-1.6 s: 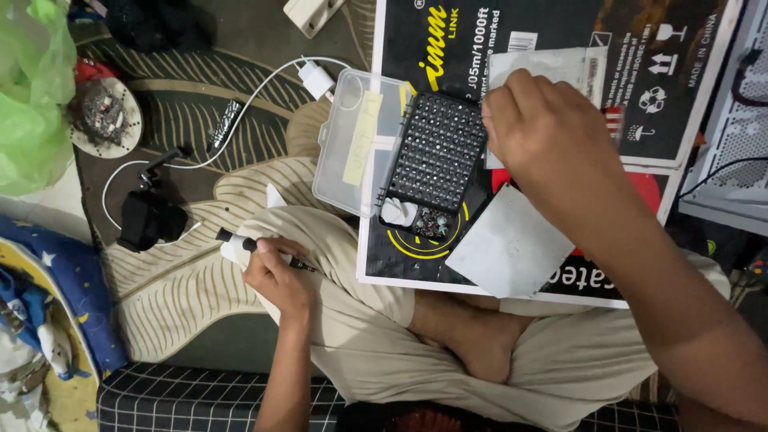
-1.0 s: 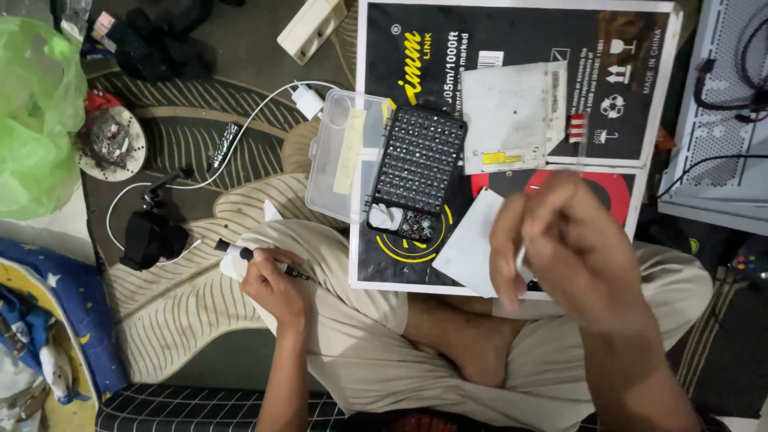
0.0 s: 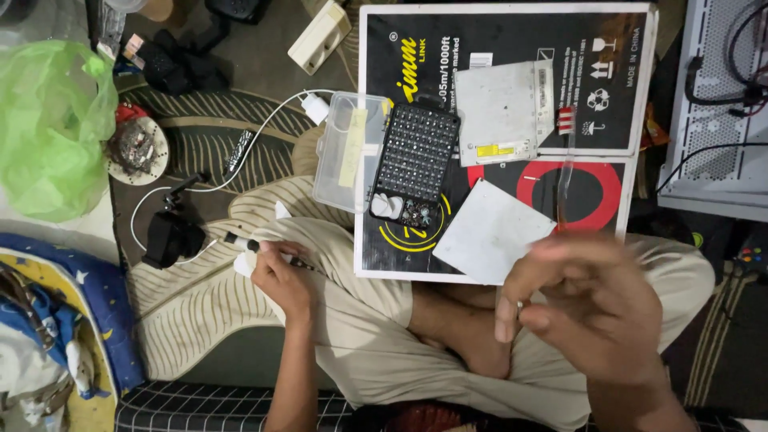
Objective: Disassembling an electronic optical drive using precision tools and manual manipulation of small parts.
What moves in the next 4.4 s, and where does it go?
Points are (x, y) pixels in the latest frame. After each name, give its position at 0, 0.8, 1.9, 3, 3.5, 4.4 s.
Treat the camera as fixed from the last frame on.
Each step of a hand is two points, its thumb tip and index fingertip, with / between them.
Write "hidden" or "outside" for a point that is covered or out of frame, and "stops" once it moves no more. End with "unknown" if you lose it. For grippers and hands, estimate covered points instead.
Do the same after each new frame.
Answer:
precision screwdriver: (271, 252) (422, 356) (437, 331) (558, 167) (538, 174) (507, 190)
small metal screwdriver bit: (520, 308) (500, 350) hidden hidden hidden hidden
left hand: (261, 245)/(297, 254) (445, 365)/(451, 343) (457, 337)/(462, 337) (488, 278)/(486, 230) (488, 266)/(471, 209) (488, 266)/(473, 210)
right hand: (521, 316)/(542, 248) (507, 351)/(516, 348) (502, 345)/(520, 348) (514, 186)/(619, 156) (498, 188)/(581, 158) (479, 192)/(525, 178)

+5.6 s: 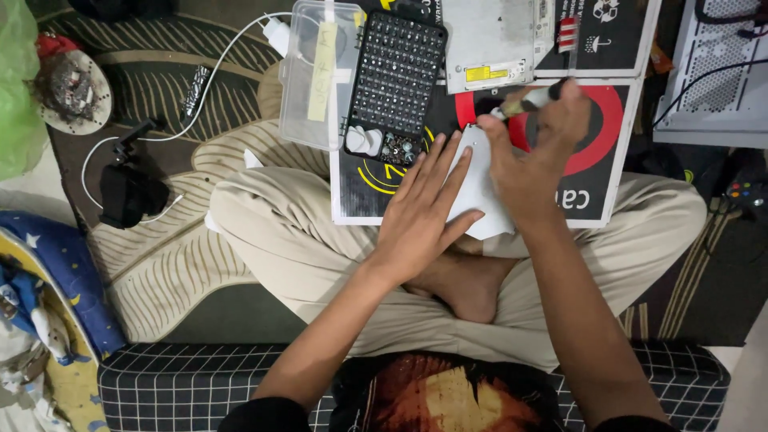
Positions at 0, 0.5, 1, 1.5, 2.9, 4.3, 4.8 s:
precision screwdriver: (528, 101) (528, 104) (523, 109) (522, 108) (515, 93) (679, 372) (688, 391)
plain silver optical drive: (480, 184) (480, 184) (480, 184) (480, 184) (480, 184) (578, 261) (588, 260)
small metal screwdriver bit: hidden hidden hidden hidden hidden (548, 277) (553, 295)
left hand: (484, 209)/(469, 148) (483, 213)/(467, 150) (484, 214)/(468, 150) (484, 215)/(468, 152) (483, 213)/(466, 150) (538, 304)/(525, 278) (554, 323)/(541, 300)
right hand: (487, 121)/(576, 90) (485, 120)/(571, 84) (504, 126)/(566, 93) (497, 126)/(562, 96) (478, 124)/(551, 74) (637, 388)/(665, 339) (627, 404)/(696, 350)

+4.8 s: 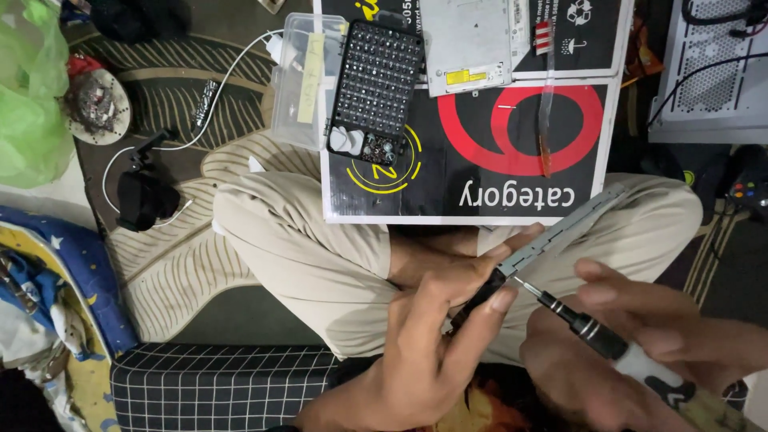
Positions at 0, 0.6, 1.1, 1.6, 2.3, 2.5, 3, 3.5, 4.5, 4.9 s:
precision screwdriver: (654, 377) (640, 355) (635, 348) (661, 363) (621, 303) (610, 280) (600, 233) (583, 241) (548, 201) (561, 190)
plain silver optical drive: (546, 246) (535, 239) (540, 236) (543, 238) (513, 222) (503, 220) (488, 228) (478, 241) (471, 224) (474, 222)
small metal screwdriver bit: (527, 286) (520, 276) (529, 276) (530, 272) (496, 227) (485, 219) (477, 204) (472, 201) (455, 182) (458, 178)
left hand: (510, 305)/(495, 282) (500, 295)/(489, 273) (506, 294)/(495, 269) (511, 294)/(499, 270) (487, 244)/(479, 224) (475, 236)/(467, 225) (470, 222)/(461, 211) (462, 211)/(477, 191) (447, 191)/(464, 172) (454, 190)/(463, 173)
right hand: (599, 393)/(660, 336) (596, 385)/(635, 337) (579, 326)/(648, 335) (636, 416)/(701, 348) (565, 314)/(684, 286) (544, 253)/(583, 250) (559, 223)/(678, 252) (523, 223)/(593, 202) (502, 176)/(646, 224) (514, 185)/(657, 215)

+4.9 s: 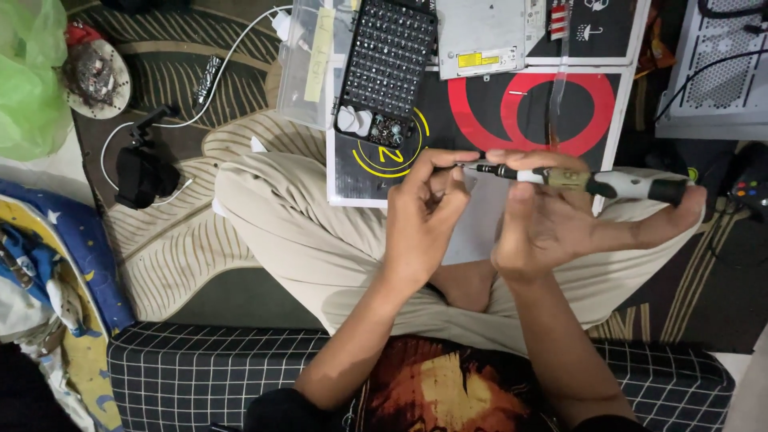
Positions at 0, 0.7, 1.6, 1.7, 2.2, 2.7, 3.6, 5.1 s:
precision screwdriver: (574, 180) (555, 161) (526, 112) (521, 114) (529, 116) (519, 119) (571, 85) (517, 60)
plain silver optical drive: (482, 212) (486, 203) (485, 176) (484, 177) (494, 176) (495, 184) (500, 173) (501, 163)
left hand: (464, 180)/(473, 163) (470, 177)/(477, 159) (454, 140)/(469, 127) (453, 140)/(466, 127) (455, 134)/(473, 124) (458, 139)/(473, 132) (459, 127)/(481, 117) (452, 119)/(471, 110)
right hand: (525, 176)/(673, 204) (516, 159)/(647, 164) (495, 121)/(598, 99) (481, 122)/(585, 100) (501, 126)/(585, 105) (482, 128)/(571, 108) (572, 90)/(659, 5) (488, 106)/(491, 87)

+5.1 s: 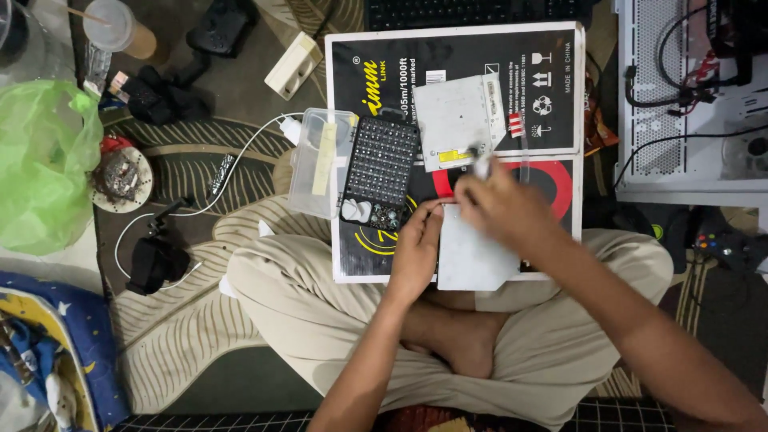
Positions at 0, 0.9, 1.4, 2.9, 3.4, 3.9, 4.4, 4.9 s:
precision screwdriver: (480, 168) (498, 91) (477, 121) (488, 170) (510, 181) (500, 192) (525, 263) (473, 307)
small metal screwdriver bit: hidden hidden hidden hidden hidden hidden (522, 325) (478, 368)
left hand: (434, 214)/(449, 206) (437, 219)/(450, 211) (434, 218)/(450, 208) (456, 240)/(447, 202) (461, 243)/(451, 204) (467, 235)/(451, 197) (487, 280)/(485, 251) (458, 313)/(462, 313)
right hand: (463, 201)/(463, 188) (477, 117)/(473, 110) (449, 176)/(461, 137) (488, 181)/(495, 182) (493, 181)/(487, 178) (484, 186)/(480, 185) (524, 263)/(519, 263) (472, 302)/(460, 293)

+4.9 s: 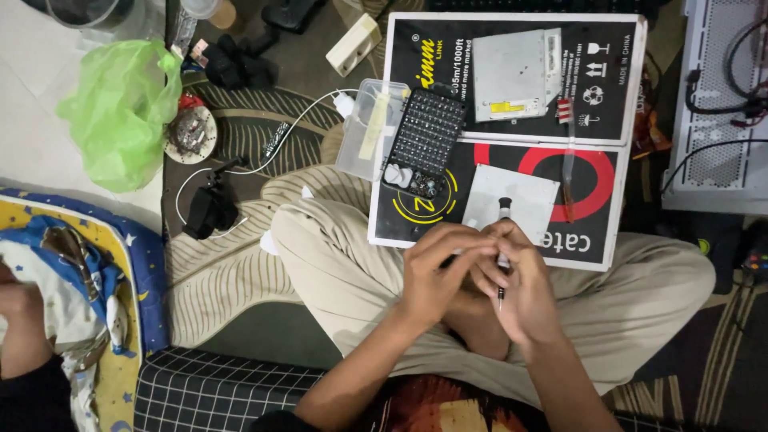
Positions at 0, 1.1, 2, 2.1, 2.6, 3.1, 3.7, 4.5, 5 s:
precision screwdriver: (503, 250) (605, 233) (629, 199) (622, 200) (602, 204) (582, 212) (589, 201) (655, 195) (704, 229)
small metal screwdriver bit: (500, 306) (553, 263) hidden hidden hidden hidden hidden hidden (590, 279)
left hand: (488, 248)/(492, 244) (398, 149)/(396, 147) (510, 243)/(526, 170) (523, 239)/(525, 166) (523, 237)/(520, 167) stops
right hand: (502, 244)/(491, 237) (596, 242)/(654, 181) (598, 216)/(684, 176) (588, 211)/(686, 182) (577, 211)/(662, 200) (547, 212)/(602, 199) (573, 210)/(613, 197) (627, 206)/(731, 181) (676, 239)/outside

